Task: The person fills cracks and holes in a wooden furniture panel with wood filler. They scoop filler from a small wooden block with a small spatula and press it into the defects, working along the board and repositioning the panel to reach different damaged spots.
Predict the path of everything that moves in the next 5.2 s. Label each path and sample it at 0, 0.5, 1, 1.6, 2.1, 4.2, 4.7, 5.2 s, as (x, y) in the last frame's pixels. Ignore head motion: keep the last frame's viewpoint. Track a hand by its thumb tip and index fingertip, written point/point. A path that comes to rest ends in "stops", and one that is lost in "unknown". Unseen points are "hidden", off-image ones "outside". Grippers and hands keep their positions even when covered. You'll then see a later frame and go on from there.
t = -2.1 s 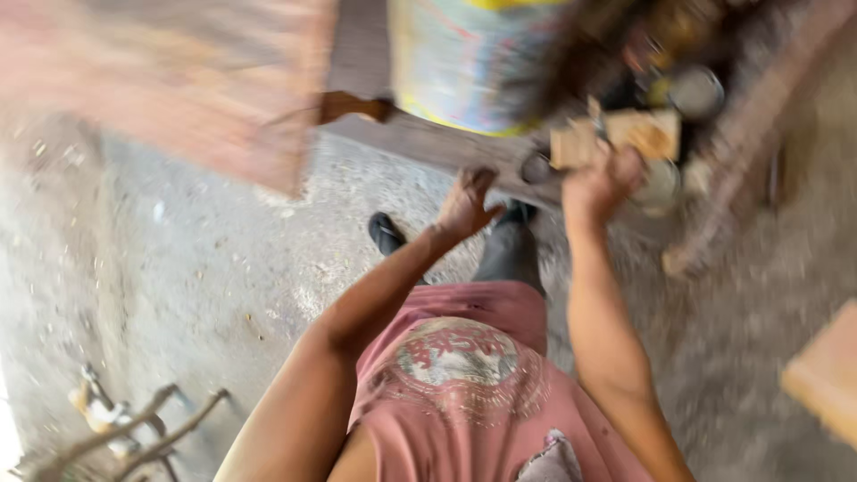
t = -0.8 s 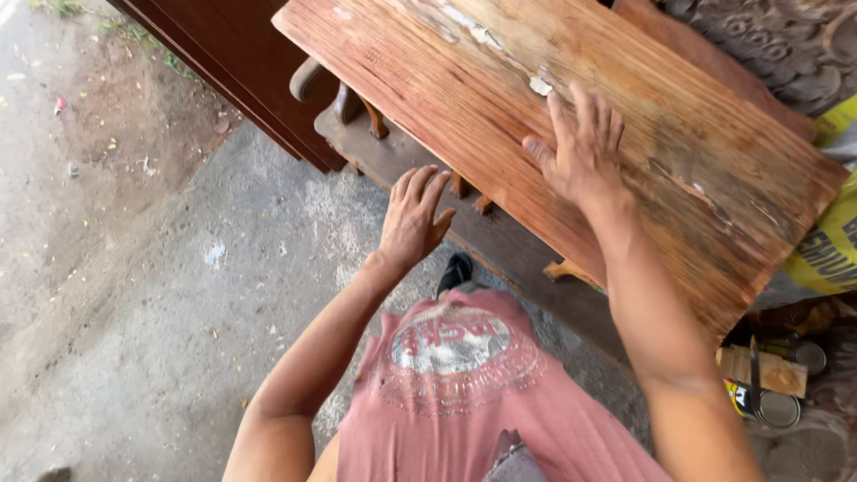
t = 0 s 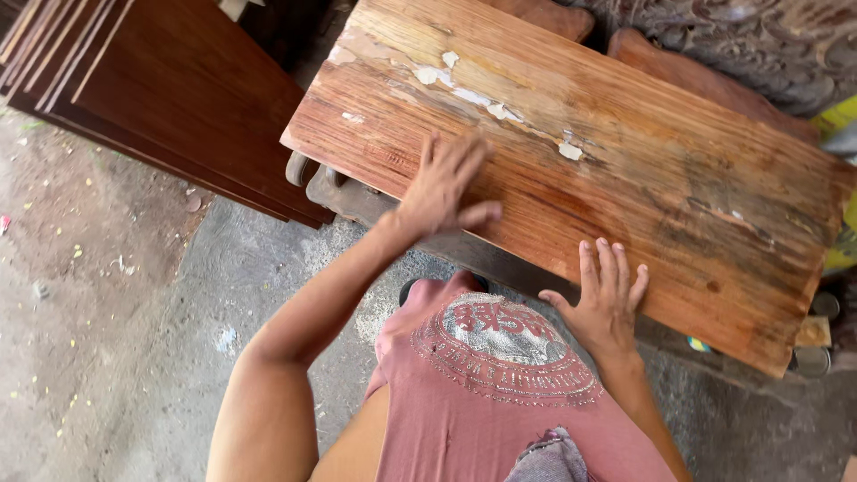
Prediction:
large reddish wooden panel: (569, 167) (570, 174) (564, 167) (658, 51) (652, 11) (626, 134) (539, 193) (523, 199)
left hand: (499, 212)/(488, 143) (498, 193)/(487, 135) (521, 214)/(521, 163) (537, 143)/(532, 137) (565, 70)/(565, 91) unknown
right hand: (541, 294)/(587, 243) (588, 273)/(594, 246) (594, 279)/(595, 250) outside outside (641, 316)/(617, 324) (527, 298)/(513, 295) (531, 303)/(524, 298)

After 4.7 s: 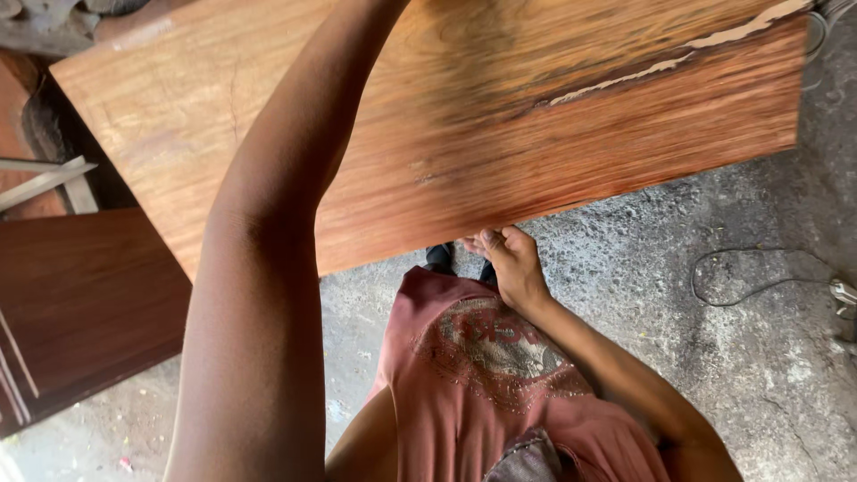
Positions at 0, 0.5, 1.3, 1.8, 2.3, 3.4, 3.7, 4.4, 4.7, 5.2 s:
large reddish wooden panel: (435, 114) (426, 123) (429, 110) (414, 124) stops
small wooden block with filler: (766, 26) (766, 26) (766, 26) (766, 26) (766, 26) (674, 169) (501, 249) (562, 7) (549, 8) (546, 12)
small metal spatula: (761, 30) (761, 30) (761, 30) (761, 30) (761, 40) outside (788, 49) (798, 2) (738, 33) (736, 12)
right hand: (487, 232)/(474, 237) (492, 233)/(487, 230) (687, 206)/(691, 176) (809, 152)/(817, 133) (779, 57)/(807, 38) outside (819, 61)/(818, 45) (824, 7)/outside (777, 31)/(768, 12) (773, 3)/outside

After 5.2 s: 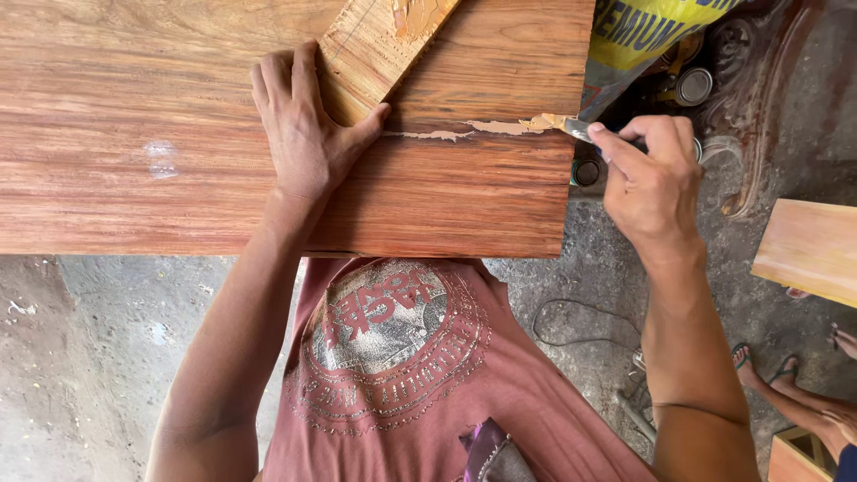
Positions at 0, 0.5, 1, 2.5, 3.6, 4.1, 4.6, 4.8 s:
small wooden block with filler: (382, 40) (373, 41) (368, 22) (393, 24) (382, 43) (388, 30) (394, 31) (395, 32)
small metal spatula: (584, 131) (550, 133) (548, 117) (570, 105) (537, 118) (532, 121) (548, 118) (564, 104)
left hand: (380, 113)/(309, 41) (375, 110)/(309, 40) (361, 101)/(291, 32) (386, 93)/(319, 24) (383, 99)/(321, 29) (387, 97)/(322, 27) (395, 98)/(327, 31) (391, 101)/(331, 29)
right hand: (607, 144)/(591, 128) (580, 151)/(565, 133) (569, 139)/(550, 120) (590, 112)/(573, 104) (573, 129)/(548, 115) (560, 134)/(543, 117) (581, 132)/(560, 121) (595, 108)/(569, 98)

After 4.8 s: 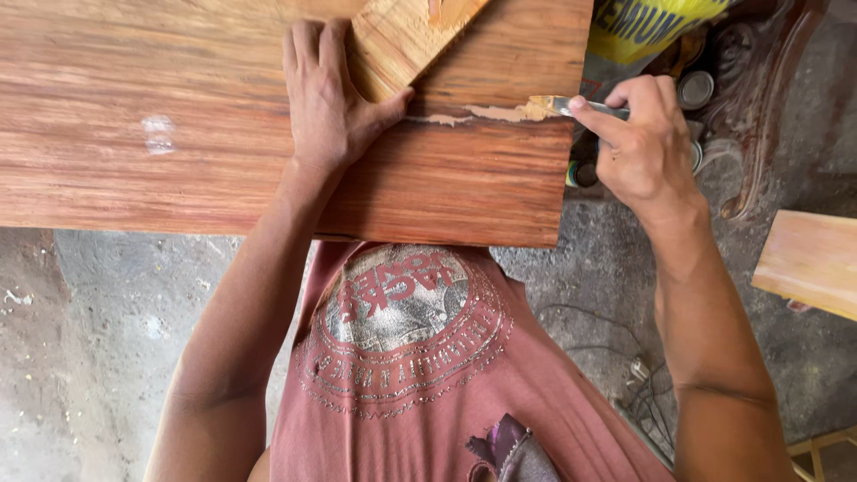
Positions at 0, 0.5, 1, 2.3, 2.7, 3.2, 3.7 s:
small wooden block with filler: (411, 29) (423, 26) (417, 27) outside outside (429, 3) (410, 23)
small metal spatula: (573, 107) (559, 118) (563, 135) (543, 136) (558, 141) (518, 158) (483, 156)
left hand: (402, 98)/(347, 25) (408, 98)/(350, 26) (406, 95)/(344, 25) (400, 57)/outside (408, 60)/outside stops
right hand: (603, 112)/(578, 102) (591, 134)/(570, 116) (561, 174)/(561, 145) (552, 177)/(557, 151) (564, 170)/(571, 138) (534, 180)/(528, 162) (481, 194)/(489, 171)

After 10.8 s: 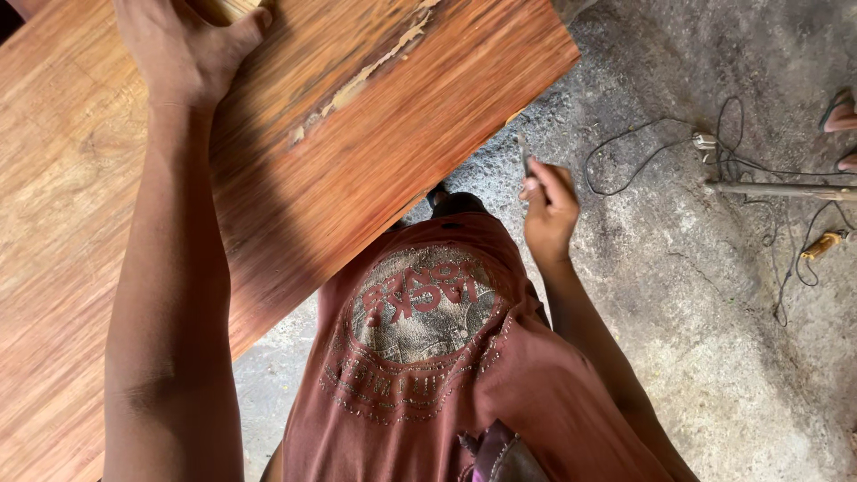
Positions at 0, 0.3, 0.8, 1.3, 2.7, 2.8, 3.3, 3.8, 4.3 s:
small wooden block with filler: (234, 8) (225, 0) (203, 1) (46, 227) (115, 312) (117, 308) (146, 318) (189, 296) (191, 294)
small metal spatula: (526, 161) (519, 106) (557, 132) (499, 151) (305, 232) (308, 232) (311, 184) (248, 131) (236, 128)
left hand: (252, 34)/outside (242, 31)/outside (233, 30)/outside (145, 291)/(120, 280) (173, 365)/(72, 380) (172, 366)/(71, 378) (187, 374)/(83, 375) (216, 355)/(120, 334) (218, 353)/(123, 332)
right hand: (527, 176)/(531, 158) (525, 107)/(526, 120) (566, 148)/(568, 122) (523, 163)/(513, 134) (331, 240)/(313, 217) (336, 239)/(320, 215) (323, 206)/(307, 179) (278, 140)/(255, 125) (272, 136)/(244, 127)

